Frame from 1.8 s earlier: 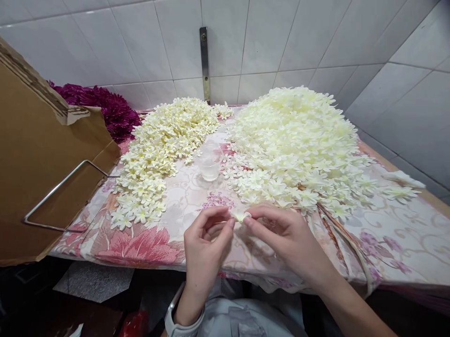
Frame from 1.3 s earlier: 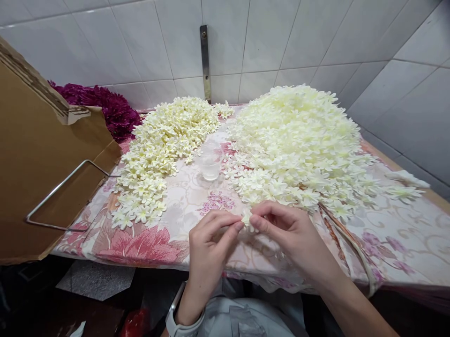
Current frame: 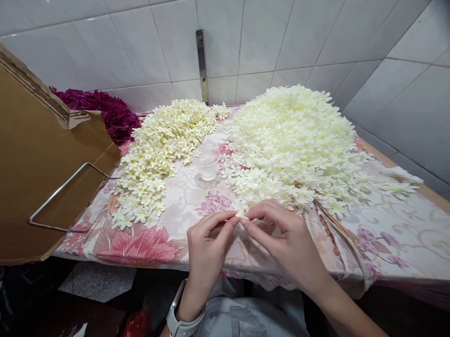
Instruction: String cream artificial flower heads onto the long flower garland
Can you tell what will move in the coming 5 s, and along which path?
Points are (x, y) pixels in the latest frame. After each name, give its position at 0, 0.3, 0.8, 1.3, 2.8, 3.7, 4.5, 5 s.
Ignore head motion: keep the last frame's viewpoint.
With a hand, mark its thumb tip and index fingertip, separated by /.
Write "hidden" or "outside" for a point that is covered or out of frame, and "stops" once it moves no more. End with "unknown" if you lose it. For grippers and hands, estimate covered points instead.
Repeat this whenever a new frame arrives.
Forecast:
left hand: (236, 219)/(239, 217) (235, 218)/(237, 220) (235, 219)/(238, 217) (229, 214)/(232, 216) (203, 215)/(208, 216) (156, 193)/(152, 174) (192, 210)/(184, 194) (187, 208)/(184, 196)
right hand: (246, 219)/(245, 226) (246, 220)/(245, 228) (245, 220)/(242, 224) (259, 218)/(264, 233) (263, 241)/(258, 222) (293, 218)/(291, 206) (206, 153)/(199, 163) (190, 152)/(194, 154)

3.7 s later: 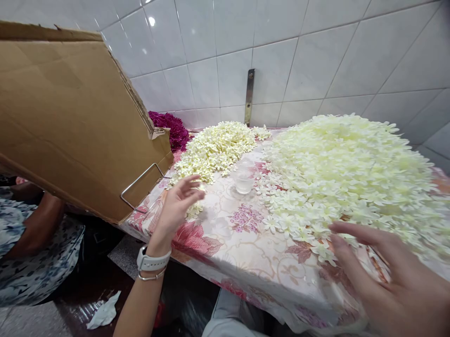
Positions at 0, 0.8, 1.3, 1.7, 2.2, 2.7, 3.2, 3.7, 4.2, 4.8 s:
left hand: (204, 192)/(201, 177) (230, 212)/(223, 197) (227, 209)/(222, 199) (222, 205)/(226, 197) (228, 213)/(220, 194) (213, 207)/(209, 197) (235, 209)/(239, 213) (229, 207)/(232, 206) (222, 207)/(227, 205) (214, 205)/(216, 198)
right hand: (333, 242)/(331, 230) (247, 166)/(239, 174) (233, 164)/(237, 166) (229, 210)/(224, 209) (238, 218)/(232, 219) (239, 202)/(240, 209) (230, 218)/(221, 208) (234, 207)/(222, 193) (224, 207)/(217, 205) (241, 199)/(254, 215)

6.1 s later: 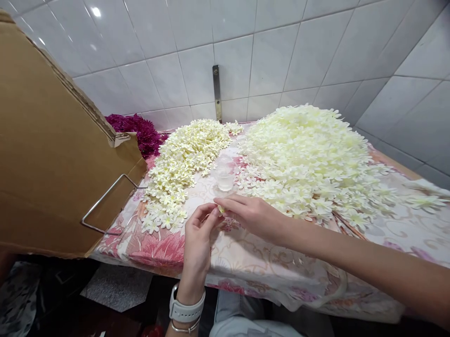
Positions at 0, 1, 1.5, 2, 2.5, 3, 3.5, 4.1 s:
cream artificial flower head: (221, 209) (243, 215) (250, 222) (243, 219) (248, 219) stops
left hand: (221, 209)/(217, 208) (245, 223)/(241, 218) (252, 229)/(244, 224) (249, 224)/(241, 221) (250, 227)/(244, 222) (251, 225)/(247, 221) (246, 223)/(243, 221) (246, 225)/(243, 222)
right hand: (227, 210)/(215, 206) (251, 217)/(250, 222) (255, 226)/(253, 226) (267, 212)/(259, 204) (258, 224)/(254, 230) (259, 222)/(256, 229) (258, 219)/(253, 223) (266, 219)/(254, 220)

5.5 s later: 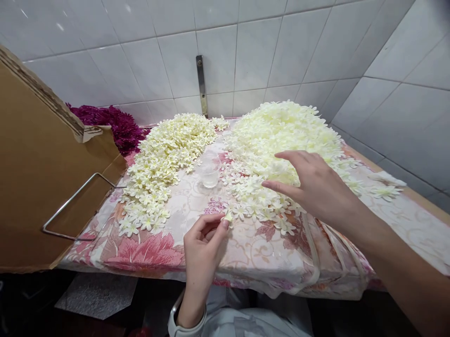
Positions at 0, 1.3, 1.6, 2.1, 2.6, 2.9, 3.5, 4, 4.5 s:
cream artificial flower head: (229, 217) (233, 222) (234, 221) (236, 221) (235, 220) (237, 222) (264, 185) (260, 187) (261, 187)
left hand: (228, 220)/(225, 219) (229, 222)/(228, 220) (231, 225)/(230, 222) (233, 225)/(231, 221) (235, 225)/(230, 221) (236, 226)/(232, 222) (261, 191)/(265, 178) (254, 187)/(255, 179) (257, 188)/(262, 184)
right hand: (261, 180)/(273, 160) (257, 204)/(252, 205) (241, 223)/(241, 232) (243, 222)/(243, 228) (243, 223)/(240, 232) (243, 223)/(240, 229) (271, 184)/(268, 187) (269, 187)/(265, 191) (264, 189)/(265, 190)

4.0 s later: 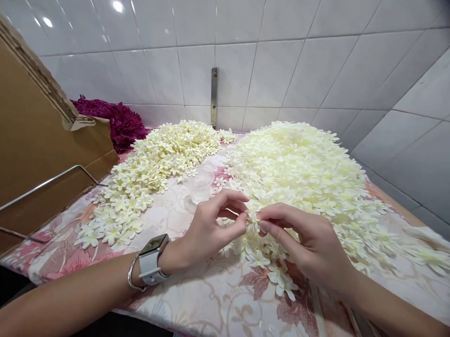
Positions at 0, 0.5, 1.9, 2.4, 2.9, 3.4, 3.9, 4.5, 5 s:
cream artificial flower head: hidden hidden hidden (280, 196) (255, 215) (253, 209) (263, 217) (256, 207) (257, 206)
left hand: (246, 217)/(248, 206) (249, 219)/(256, 216) (256, 224)/(261, 220) (245, 211)/(246, 212) (253, 218)/(254, 217) (245, 211)/(247, 210) (255, 221)/(259, 225) (244, 212)/(247, 216) (246, 211)/(249, 217)
right hand: (265, 222)/(259, 227) (258, 223)/(258, 224) (270, 215)/(281, 234) (286, 199)/(283, 202) (256, 219)/(262, 234) (258, 217)/(252, 205) (256, 222)/(273, 234) (270, 206)/(267, 214) (271, 206)/(272, 218)

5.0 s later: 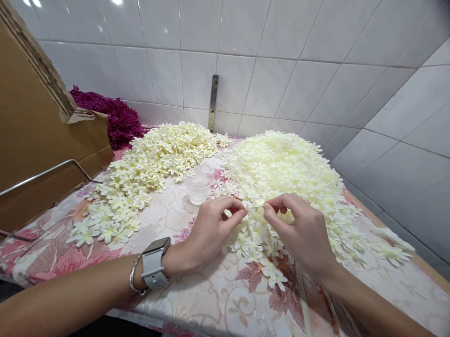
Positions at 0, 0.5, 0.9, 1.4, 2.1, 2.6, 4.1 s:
cream artificial flower head: (255, 207) (254, 207) (256, 211) (255, 215) (251, 219) (247, 219) (252, 214)
left hand: (245, 211)/(247, 217) (243, 211)/(241, 208) (254, 216)/(256, 216) (251, 216)/(256, 218) (244, 215)/(246, 220) (238, 213)/(241, 217) (247, 212)/(250, 217)
right hand: (268, 207)/(268, 217) (268, 203)/(268, 213) (257, 214)/(261, 224) (255, 216)/(258, 226) (254, 219)/(265, 230) (253, 221)/(265, 232) (258, 217)/(251, 220)

